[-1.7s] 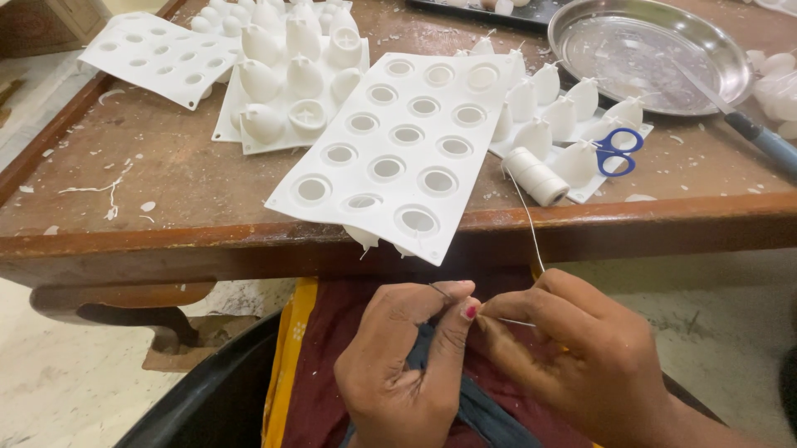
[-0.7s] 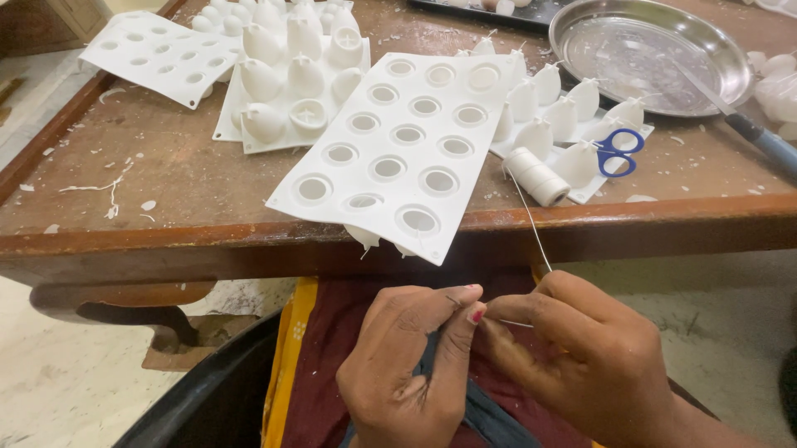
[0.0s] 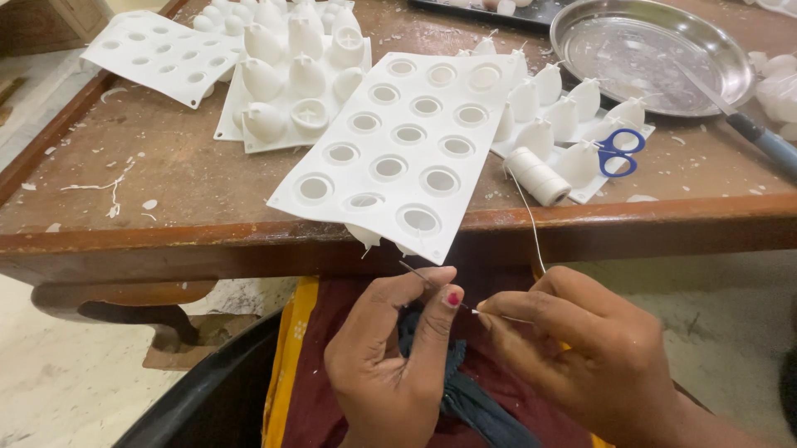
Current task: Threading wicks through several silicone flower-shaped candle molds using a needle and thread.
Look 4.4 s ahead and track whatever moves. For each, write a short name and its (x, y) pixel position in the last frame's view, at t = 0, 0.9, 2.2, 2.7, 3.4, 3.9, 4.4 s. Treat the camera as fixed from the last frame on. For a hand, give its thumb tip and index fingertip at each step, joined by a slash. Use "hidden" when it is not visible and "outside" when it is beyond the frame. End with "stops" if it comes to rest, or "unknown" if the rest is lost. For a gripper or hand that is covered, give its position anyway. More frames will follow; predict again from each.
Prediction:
long metal needle: (431, 283) (442, 285) (452, 297) (452, 297) (455, 302) (441, 291) (450, 287)
white wick thread: (536, 234) (538, 235) (537, 234) (535, 238) (534, 232) (524, 259) (528, 244)
left hand: (455, 291)/(446, 275) (465, 294)/(456, 278) (471, 299)/(463, 284) (474, 300)/(462, 287) (479, 304)/(470, 291) (466, 295)/(454, 287) (472, 294)/(457, 278)
right hand: (492, 325)/(495, 299) (496, 322)/(499, 306) (488, 324)/(490, 297) (500, 329)/(486, 288) (500, 308)/(489, 275) (534, 270)/(529, 248) (486, 323)/(482, 292)

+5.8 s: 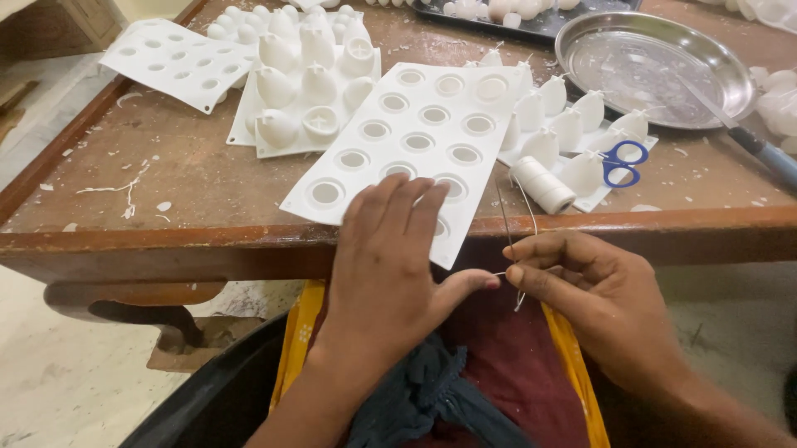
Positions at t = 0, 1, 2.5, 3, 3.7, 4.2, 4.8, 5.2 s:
white silicone mold with fifteen cavities: (408, 154) (415, 140) (414, 140) (418, 144) stops
long metal needle: (506, 224) (455, 248) (452, 254) (453, 231) (425, 176) (416, 153) (369, 144) (337, 149)
white wick thread: (534, 230) (534, 232) (524, 237) (524, 225) (465, 277) (459, 258) (452, 239) (447, 236)
left hand: (488, 272)/(435, 180) (390, 155)/(389, 149) (391, 174)/(397, 156) (412, 199)/(431, 175) (417, 186)/(439, 206) (423, 166)/(433, 176) (371, 136)/(381, 149) (328, 132)/(340, 143)
right hand: (524, 280)/(512, 257) (485, 302)/(472, 287) (477, 300)/(464, 290) (468, 258)/(458, 246) (464, 229)/(500, 210) (463, 214)/(489, 195) (453, 215)/(458, 175) (443, 234)/(462, 186)

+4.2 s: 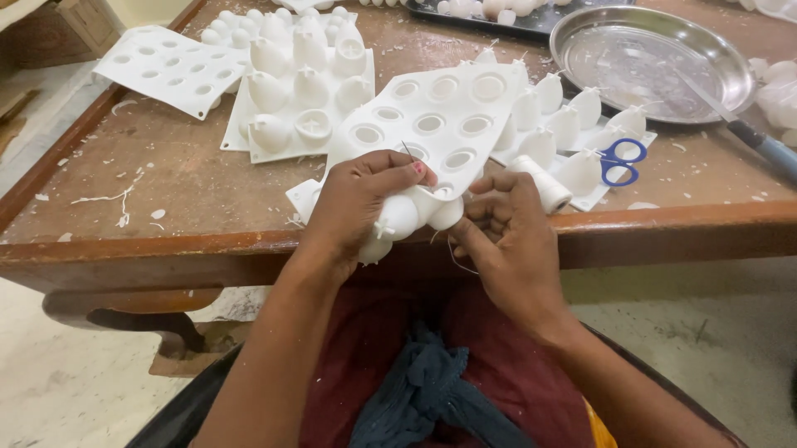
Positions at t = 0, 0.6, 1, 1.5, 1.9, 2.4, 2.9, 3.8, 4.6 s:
white silicone mold with fifteen cavities: (417, 143) (418, 150) (418, 149) (402, 163) (402, 164) (407, 144) (412, 149) (398, 169) (400, 169)
long metal needle: (410, 154) (362, 146) (330, 151) (350, 165) (368, 177) (392, 193) (391, 175) (370, 265) hidden
white wick thread: (456, 259) (449, 240) (443, 237) (435, 233) (437, 235) (439, 237) (430, 264) (482, 257) (448, 263)
left hand: (417, 167)/(428, 177) (364, 138)/(374, 150) (321, 135)/(333, 146) (330, 236)/(329, 226) (464, 299)/(436, 214) (407, 193)/(395, 195) (392, 166)/(381, 190) (403, 259)/(379, 243) (419, 267)/(373, 242)
right hand: (459, 214)/(485, 194) (448, 216)/(454, 175) (439, 235)/(458, 186) (462, 247)/(478, 195) (467, 246)/(482, 203) (465, 244)/(482, 201) (449, 260)/(461, 222) (426, 278)/(419, 282) (468, 272)/(469, 277)

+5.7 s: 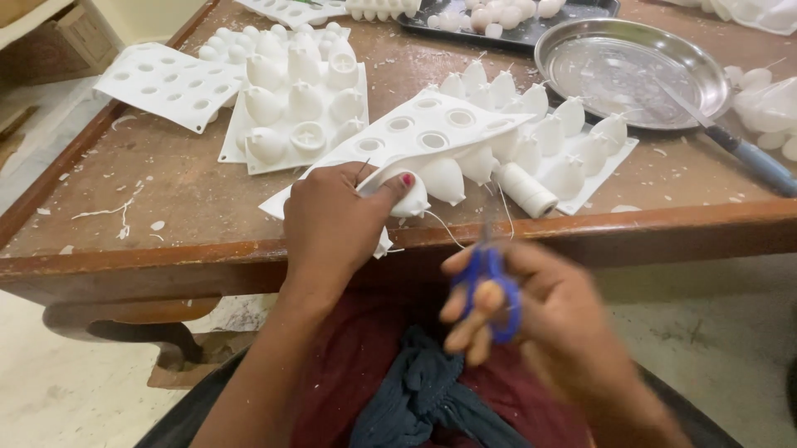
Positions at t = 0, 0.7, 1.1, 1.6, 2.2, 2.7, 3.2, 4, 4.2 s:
white silicone mold with fifteen cavities: (408, 152) (407, 152) (409, 151) (397, 162) (406, 159) (365, 174) stops
long metal needle: (365, 164) (357, 163) (357, 162) (365, 199) (379, 259) (455, 319) (456, 320) (431, 196) (388, 170)
small blue-handled scissors: (486, 276) (425, 306) (421, 267) (482, 265) (592, 157) (606, 160) (592, 183) stops
white wick thread: (453, 238) (453, 238) (453, 238) (453, 238) (453, 238) (453, 238) (513, 229) (497, 191) (477, 187)
left hand: (411, 180)/(389, 191) (407, 179)/(387, 191) (407, 179)/(389, 191) (425, 222)/(406, 215) (431, 219)/(423, 217) (503, 334)/(497, 308) (453, 300)/(470, 295) (468, 190)/(474, 175) (425, 148)/(426, 146)
right hand: (497, 274)/(476, 260) (423, 302)/(397, 312) (419, 264)/(396, 280) (476, 269)/(483, 235) (596, 174)/(604, 162) (614, 175)/(609, 161) (527, 301)/(501, 287) (489, 131)/(482, 116) (451, 148)/(449, 131)

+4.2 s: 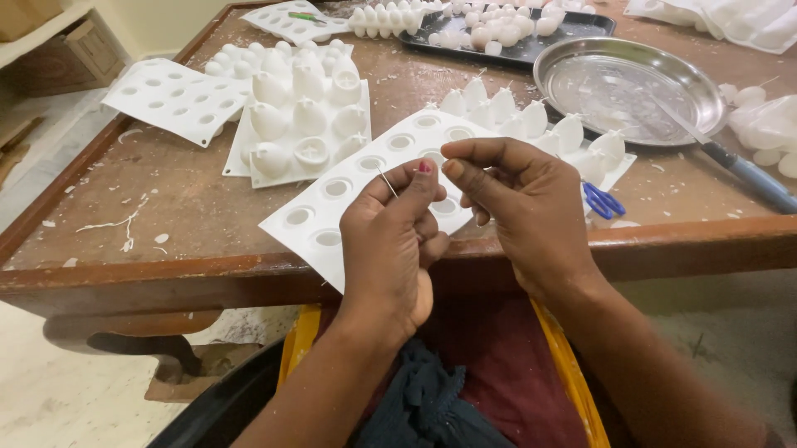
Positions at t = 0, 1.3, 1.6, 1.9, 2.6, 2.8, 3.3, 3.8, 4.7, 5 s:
long metal needle: (392, 189) (331, 164) (325, 150) (345, 193) (388, 204) (381, 195) (383, 208) (383, 213) (395, 242) (395, 242)
white wick thread: (480, 209) (385, 185) (367, 178) (409, 201) (421, 215) (417, 220) (417, 228) (424, 227) (397, 216) (395, 217)
left hand: (429, 169)/(430, 166) (367, 171)/(380, 167) (343, 149)/(369, 138) (373, 179)/(383, 160) (399, 200)/(398, 171) (391, 189)/(396, 178) (393, 197)/(398, 195) (390, 207)/(396, 204) (402, 236)/(405, 223) (402, 237)/(406, 224)
right hand: (454, 168)/(452, 151) (397, 190)/(397, 188) (393, 191)/(392, 187) (413, 172)/(405, 177) (425, 175)/(412, 178) (419, 183)/(408, 185) (413, 195)/(408, 192) (415, 205)/(408, 203) (411, 210)/(413, 209) (411, 210)/(412, 211)

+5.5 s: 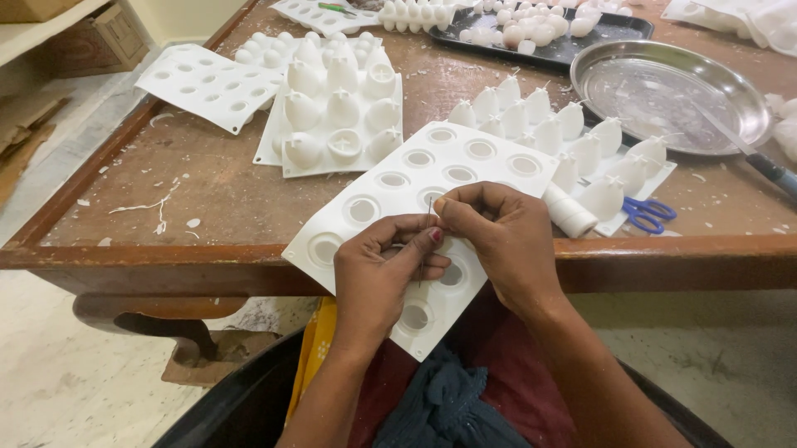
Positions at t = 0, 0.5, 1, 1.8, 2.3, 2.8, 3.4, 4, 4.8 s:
white silicone mold with fifteen cavities: (417, 209) (417, 209) (417, 209) (417, 209) (417, 209) (417, 209) (417, 209) (434, 219) (423, 218)
long metal needle: (427, 239) (427, 243) (427, 239) (433, 231) (435, 237) (434, 234) (435, 231) (445, 232) (612, 164)
white wick thread: (437, 213) hidden hidden (459, 231) (457, 233) (475, 235) (478, 239) (510, 209) (618, 256)
left hand: (434, 232)/(436, 220) (433, 234)/(437, 221) (434, 236)/(438, 227) (439, 240)/(442, 231) (439, 243)/(444, 233) (437, 240)/(442, 232) (412, 245)/(420, 227) (427, 235)/(425, 225) (509, 289)/(486, 225)
right hand: (444, 205)/(443, 207) (442, 206)/(441, 206) (436, 204)/(434, 199) (463, 190)/(453, 190) (437, 203)/(437, 211) (467, 194)/(460, 198) (484, 199)/(477, 208) (516, 197)/(516, 189) (610, 214)/(610, 197)

